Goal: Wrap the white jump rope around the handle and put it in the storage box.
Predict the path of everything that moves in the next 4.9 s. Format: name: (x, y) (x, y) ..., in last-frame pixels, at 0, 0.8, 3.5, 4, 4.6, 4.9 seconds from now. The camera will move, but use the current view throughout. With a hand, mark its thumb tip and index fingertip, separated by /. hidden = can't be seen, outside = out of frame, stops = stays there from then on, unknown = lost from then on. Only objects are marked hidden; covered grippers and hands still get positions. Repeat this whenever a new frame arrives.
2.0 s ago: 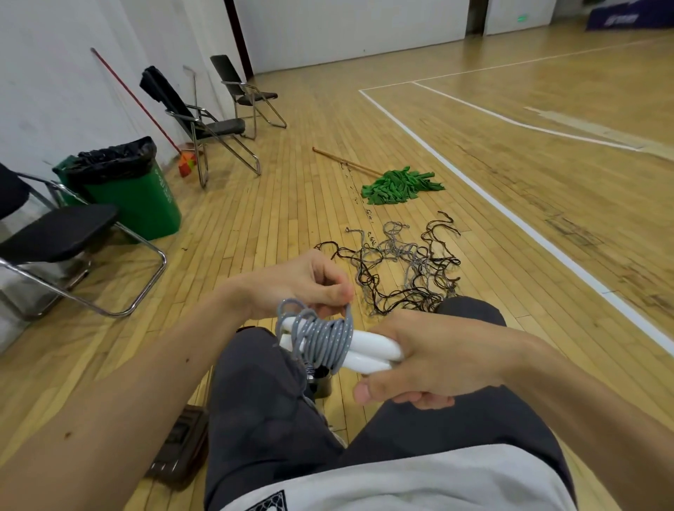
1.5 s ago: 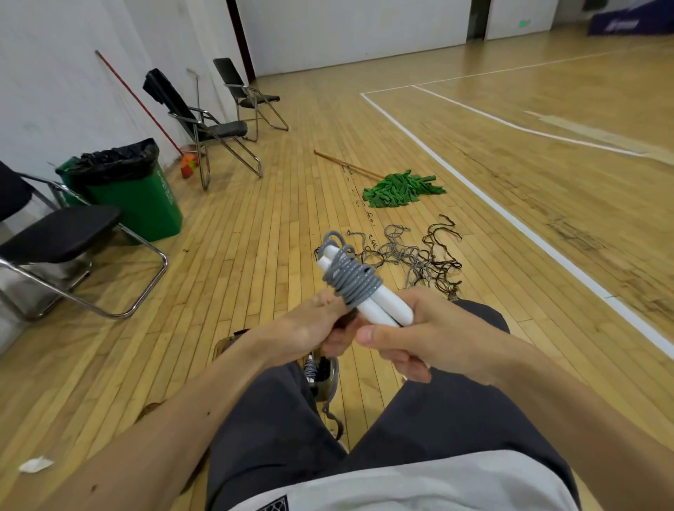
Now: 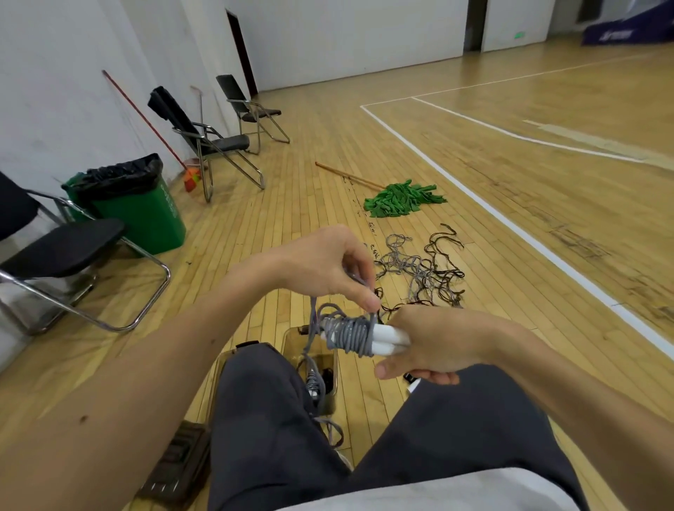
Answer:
white-handled jump rope with gray cord: (356, 335) (348, 289) (364, 285) (378, 281) (347, 309) (323, 271)
left hand: (384, 304)/(370, 294) (360, 294)/(353, 303) (366, 299)/(372, 313) (380, 321)/(362, 334) (376, 283)/(371, 283) (346, 244)/(345, 255)
right hand: (374, 370)/(414, 366) (348, 337)/(373, 341) (372, 331)/(385, 333) (381, 309)/(388, 311) (369, 327)/(377, 326) (339, 298)/(344, 297)

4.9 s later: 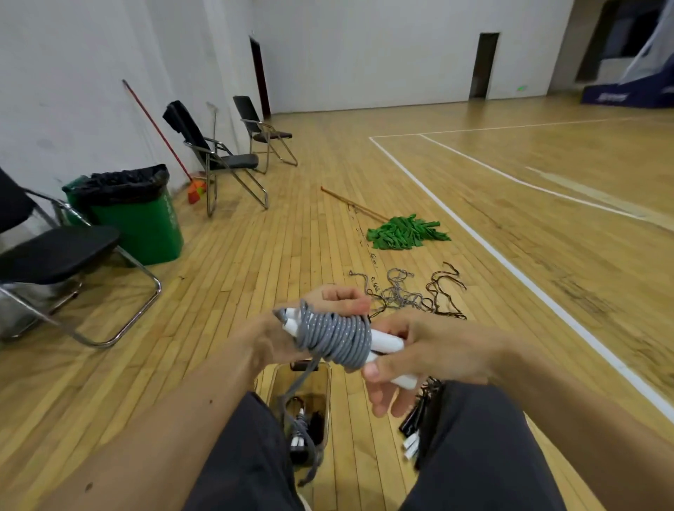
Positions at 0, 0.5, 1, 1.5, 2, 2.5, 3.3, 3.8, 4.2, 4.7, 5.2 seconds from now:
white-handled jump rope with gray cord: (342, 338) (355, 323) (356, 350) (373, 373) (368, 371) (377, 339) (364, 371) (351, 433) (354, 377) (362, 351) (371, 354)
left hand: (376, 314)/(370, 321) (354, 337)/(363, 355) (357, 365)/(343, 375) (401, 355)/(389, 353) (403, 343)/(382, 369) (370, 365)/(374, 384) (367, 378)/(354, 378) (376, 416)/(353, 403) (356, 374)/(348, 376) (356, 365)/(368, 373) (362, 400)/(365, 395)
right hand: (359, 372)/(363, 372) (363, 351)/(369, 349) (362, 376)/(369, 374) (390, 403)/(395, 399) (383, 403)/(387, 397) (376, 366)/(379, 364) (364, 400)/(369, 401) (380, 450)/(379, 444) (366, 401)/(364, 401) (363, 371)/(368, 375) (374, 374)/(379, 375)

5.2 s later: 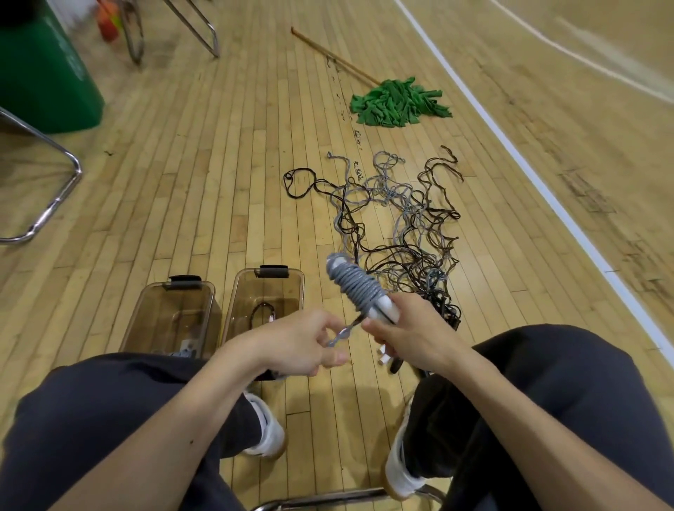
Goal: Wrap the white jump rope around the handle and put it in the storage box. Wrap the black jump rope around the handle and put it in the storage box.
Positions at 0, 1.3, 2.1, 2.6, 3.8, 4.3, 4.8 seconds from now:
white-handled jump rope with gray cord: (362, 290) (247, 306) (172, 291) (172, 334) hidden hidden hidden
left hand: (348, 356)/(351, 344) (231, 315)/(268, 319) (176, 283)/(178, 294) (178, 333)/(176, 340) (376, 323)/(376, 326) (409, 330)/(403, 327) (407, 313)/(403, 326)
right hand: (365, 318)/(371, 319) (241, 335)/(248, 337) (164, 306)/(186, 285) (183, 343)/(177, 332) (406, 361)/(402, 355) (407, 340)/(410, 339) (402, 323)/(397, 329)

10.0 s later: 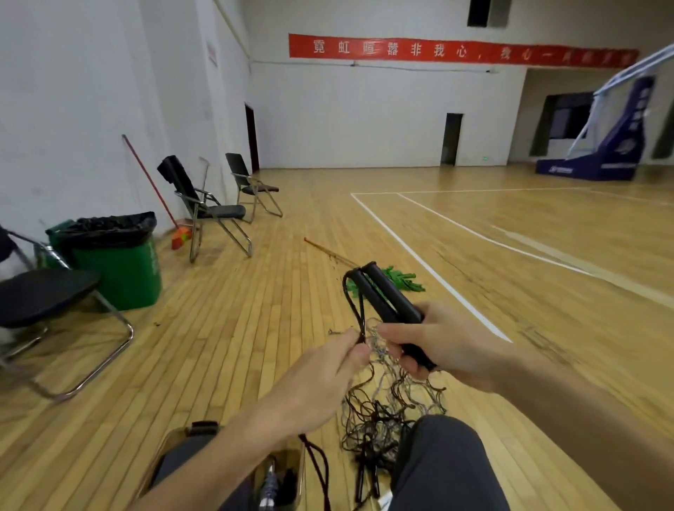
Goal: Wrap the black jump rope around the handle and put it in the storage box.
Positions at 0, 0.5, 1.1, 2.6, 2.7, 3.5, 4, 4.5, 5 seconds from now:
black jump rope: (390, 308) (360, 389) (390, 252) (364, 312) (359, 321) (421, 205) (372, 286) (341, 327) (343, 308)
left hand: (371, 342)/(367, 362) (379, 355)/(355, 354) (376, 259)/(397, 274) (374, 312)/(359, 275) (390, 308)/(376, 274) (377, 233)/(385, 281) (364, 287)/(348, 285) (359, 294)/(351, 289) (370, 257)/(356, 277)
right hand: (375, 334)/(389, 343) (375, 419)/(394, 416) (368, 291)/(399, 308) (358, 327)/(393, 340) (354, 330)/(400, 350) (417, 197)/(416, 252) (356, 294)/(393, 321) (335, 334)/(377, 352) (344, 346)/(373, 344)

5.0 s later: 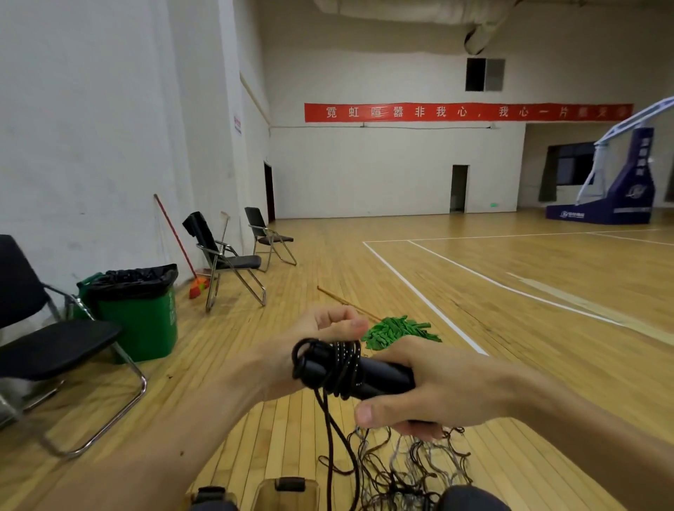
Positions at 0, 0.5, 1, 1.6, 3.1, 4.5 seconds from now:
black jump rope: (353, 373) (375, 333) (382, 355) (380, 432) (368, 408) (348, 453)
left hand: (376, 328)/(364, 344) (365, 339)/(381, 365) (365, 388)/(375, 404) (378, 439)/(364, 442) (360, 411)/(366, 445) (360, 422)/(342, 413)
right hand: (354, 410)/(381, 408) (372, 359)/(384, 371) (377, 371)/(381, 378) (376, 447)/(391, 456) (377, 436)/(383, 433) (359, 477)/(372, 481)

